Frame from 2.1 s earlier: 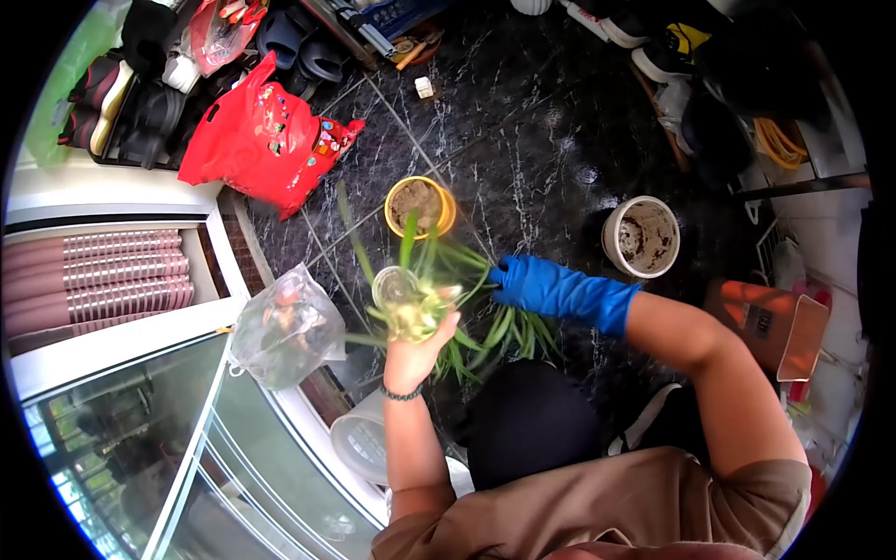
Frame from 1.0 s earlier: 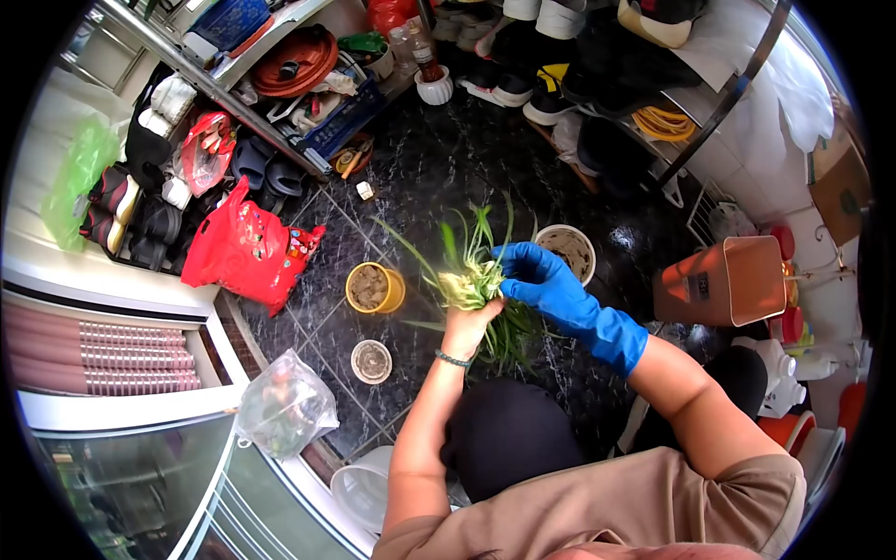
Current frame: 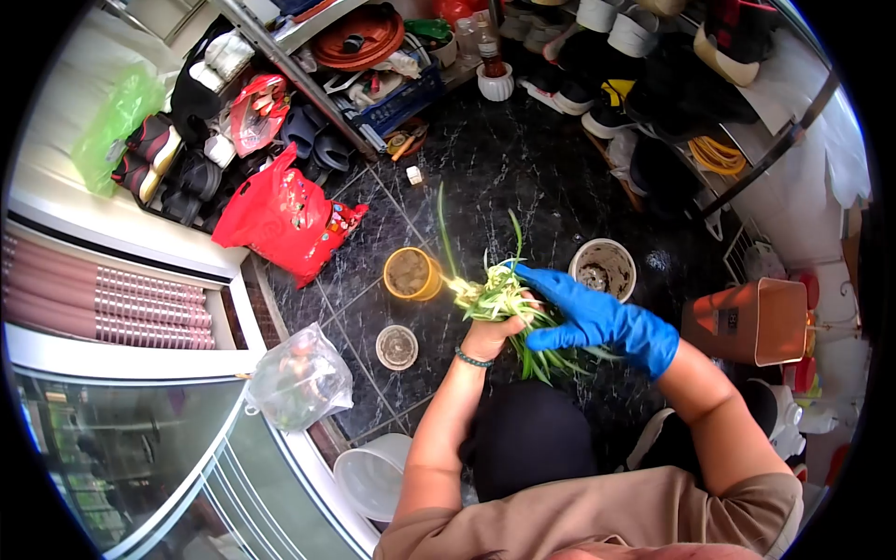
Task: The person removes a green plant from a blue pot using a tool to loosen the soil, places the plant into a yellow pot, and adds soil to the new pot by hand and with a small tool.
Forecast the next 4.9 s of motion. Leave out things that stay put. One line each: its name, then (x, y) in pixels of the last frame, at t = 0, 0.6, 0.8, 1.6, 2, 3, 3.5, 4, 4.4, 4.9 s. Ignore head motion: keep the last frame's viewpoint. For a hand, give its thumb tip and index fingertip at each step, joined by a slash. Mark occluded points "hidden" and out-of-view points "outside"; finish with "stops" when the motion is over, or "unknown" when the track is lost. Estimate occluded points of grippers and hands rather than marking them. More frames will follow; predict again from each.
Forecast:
bunch of spider plant cuttings: (507, 305) (539, 306) (553, 310) (589, 325) (595, 330) (614, 336) (613, 317) (445, 243) (298, 364) (291, 379)
left hand: (527, 320)/(527, 293) (552, 316)/(553, 287) (564, 330)/(567, 309) (603, 274)/(605, 276) (603, 275)/(602, 260) (625, 317)/(641, 309) (620, 292)/(630, 284) (475, 224)/(471, 220) (297, 339)/(292, 335) (292, 358)/(290, 354)
right hand: (533, 346)/(516, 269) (529, 331)/(521, 281) (538, 302)/(536, 278) (568, 322)/(561, 309) (579, 308)/(565, 306) (643, 279)/(617, 275) (631, 267)/(593, 269) (593, 269)/(567, 286) (579, 313)/(565, 272) (562, 277)/(548, 247)

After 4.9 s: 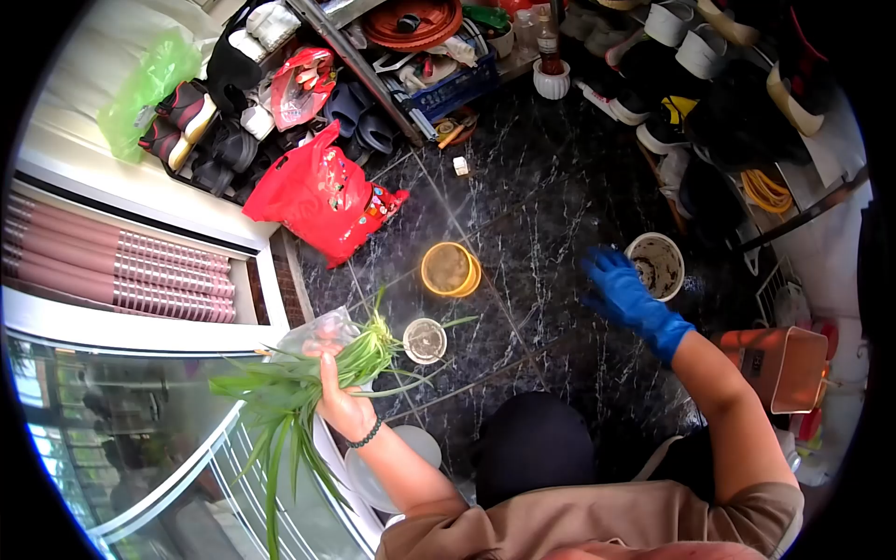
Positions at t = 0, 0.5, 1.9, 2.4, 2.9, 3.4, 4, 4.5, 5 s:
bunch of spider plant cuttings: (319, 375) (321, 386) (551, 309) (535, 289) (555, 280) (503, 299) (440, 321) (586, 273) (651, 290)
small yellow pot with soil: (449, 269) (445, 270) (610, 310) stops
left hand: (323, 354)/(320, 350) (326, 367)/(321, 360) (528, 280)/(523, 274) (531, 260)/(533, 248) (554, 251)/(552, 248) unknown
right hand: (603, 295)/(593, 263) (456, 260)/(467, 261) (771, 343)/(768, 306) (801, 351)/(798, 330) (795, 330)/(798, 313) unknown

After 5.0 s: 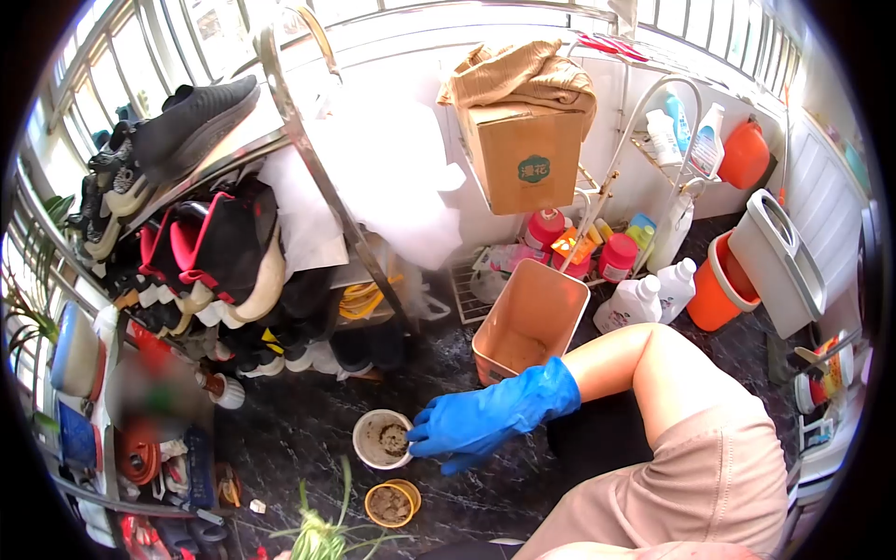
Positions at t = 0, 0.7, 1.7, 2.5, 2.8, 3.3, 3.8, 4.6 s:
bunch of spider plant cuttings: (319, 540) hidden outside outside outside (306, 530) (311, 550) outside
left hand: outside/(275, 559) outside outside outside outside (299, 511)/(302, 510) (302, 533)/(304, 531) outside
right hand: (435, 475)/(400, 452) (396, 472)/(373, 451) (393, 509)/(384, 512) (364, 517)/(338, 508) (312, 509)/(295, 491) (275, 478)/(277, 455) (297, 482)/(297, 480) (60, 408)/(88, 424)

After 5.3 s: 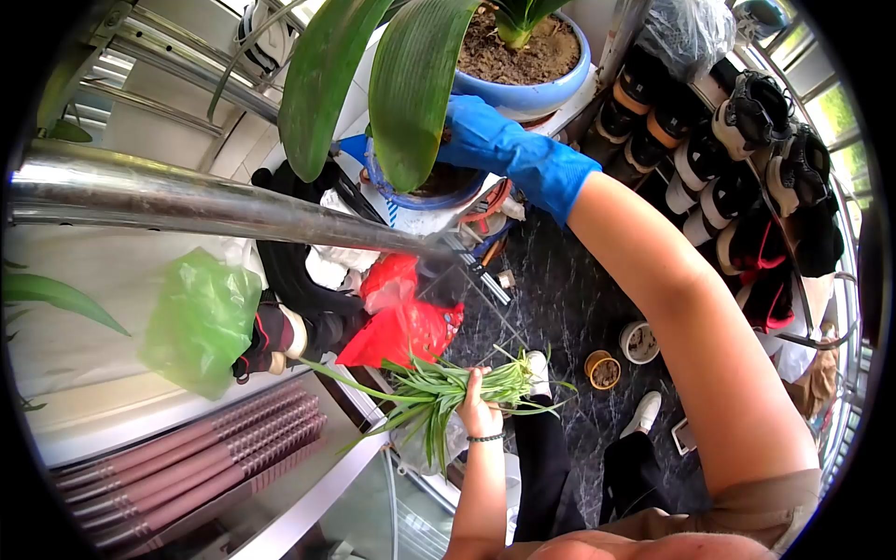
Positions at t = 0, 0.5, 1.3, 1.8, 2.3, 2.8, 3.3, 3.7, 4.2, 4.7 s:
bunch of spider plant cuttings: (462, 388) (460, 394) (482, 390) (532, 391) (559, 383) (561, 379) (577, 369) (562, 363) (449, 400) (421, 404)
small broad-leaved seedling: hidden hidden (528, 120) (647, 240) (694, 275) (659, 353) (655, 356) stops
left hand: (477, 371)/(473, 371) (475, 379)/(472, 378) (499, 377)/(494, 374) (546, 377)/(545, 376) (574, 367)/(571, 365) (571, 368)/(568, 366) (584, 360)/(580, 359) (572, 348)/(569, 341) (464, 380)/(457, 375) (435, 389)/(430, 386)
right hand: (424, 144)/(414, 120) (431, 124)/(419, 111) (534, 111)/(517, 117) (662, 230)/(642, 232) (710, 268)/(686, 266) (653, 354)/(649, 355) (650, 359)/(647, 360) (658, 353)/(654, 358) (557, 242)/(548, 202) (454, 218)/(422, 156)

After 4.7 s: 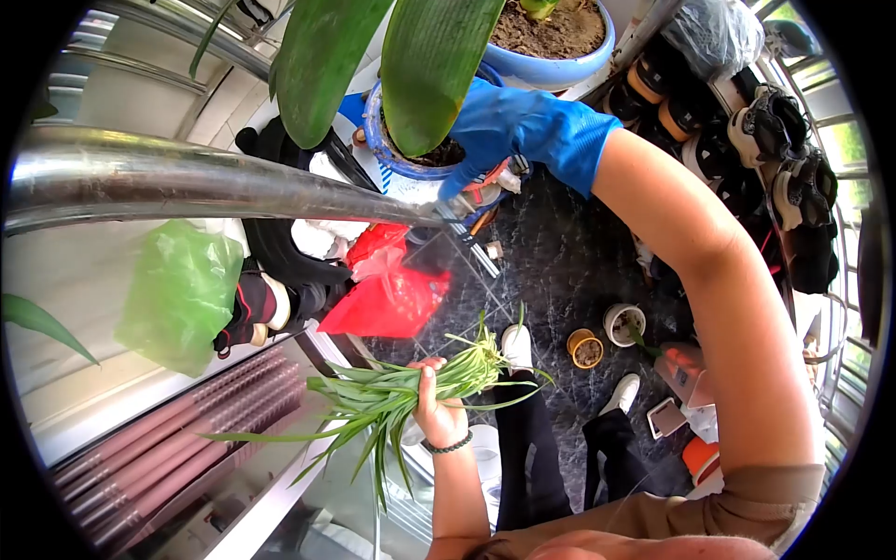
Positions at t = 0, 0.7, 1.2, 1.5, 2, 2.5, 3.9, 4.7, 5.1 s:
bunch of spider plant cuttings: (413, 386) (412, 378) (429, 375) (442, 375) (500, 357) (505, 355) (443, 427) (427, 380) (429, 362)
left hand: (428, 370)/(423, 367) (429, 364)/(423, 358) (441, 361)/(438, 356) (455, 359)/(450, 355) (510, 344)/(506, 342) (514, 346)/(509, 344) (450, 411)/(447, 406) (437, 362)/(433, 354) (440, 343)/(437, 336)
right hand: (458, 190)/(427, 121) (452, 202)/(411, 151) (437, 148)/(437, 134) (471, 152)/(464, 139) (592, 285)/(589, 277) (471, 226)/(475, 226) (460, 119)/(434, 103) (461, 132)/(446, 123) (445, 87)/(423, 80)

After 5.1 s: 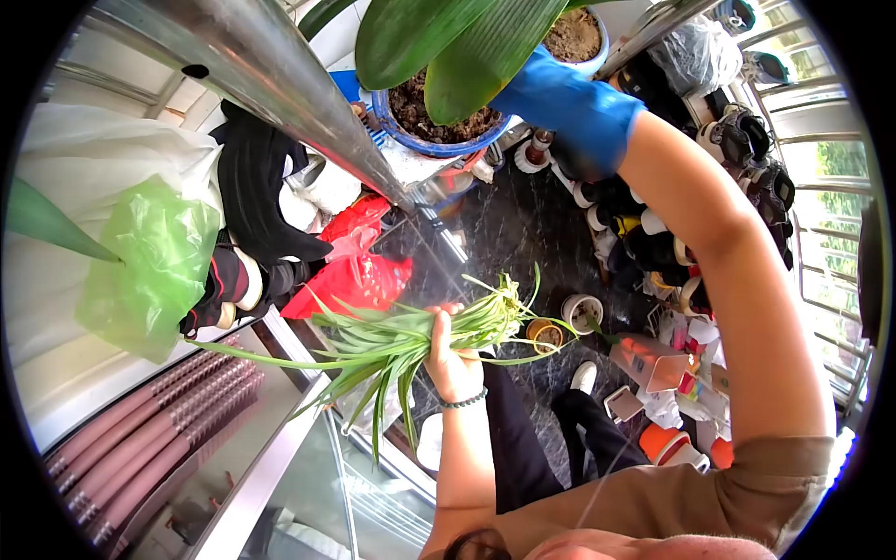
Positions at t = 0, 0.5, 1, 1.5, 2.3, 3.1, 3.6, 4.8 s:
bunch of spider plant cuttings: (427, 333) (417, 348) (427, 330) (445, 285) (441, 307) (447, 304) (445, 231) (420, 52)
left hand: (438, 314)/(435, 308) (428, 332)/(423, 325) (438, 318)/(435, 311) (466, 267)/(463, 260) (461, 290)/(456, 283) (441, 299)/(437, 287) (387, 303)/(379, 250) (459, 43)/(444, 37)
right hand: (470, 72)/(449, 62) (432, 104)/(421, 92) (444, 89)/(426, 74) (449, 92)/(436, 80) (470, 89)/(467, 83) (476, 90)/(479, 87) (475, 73)/(473, 68) (477, 54)/(470, 46)

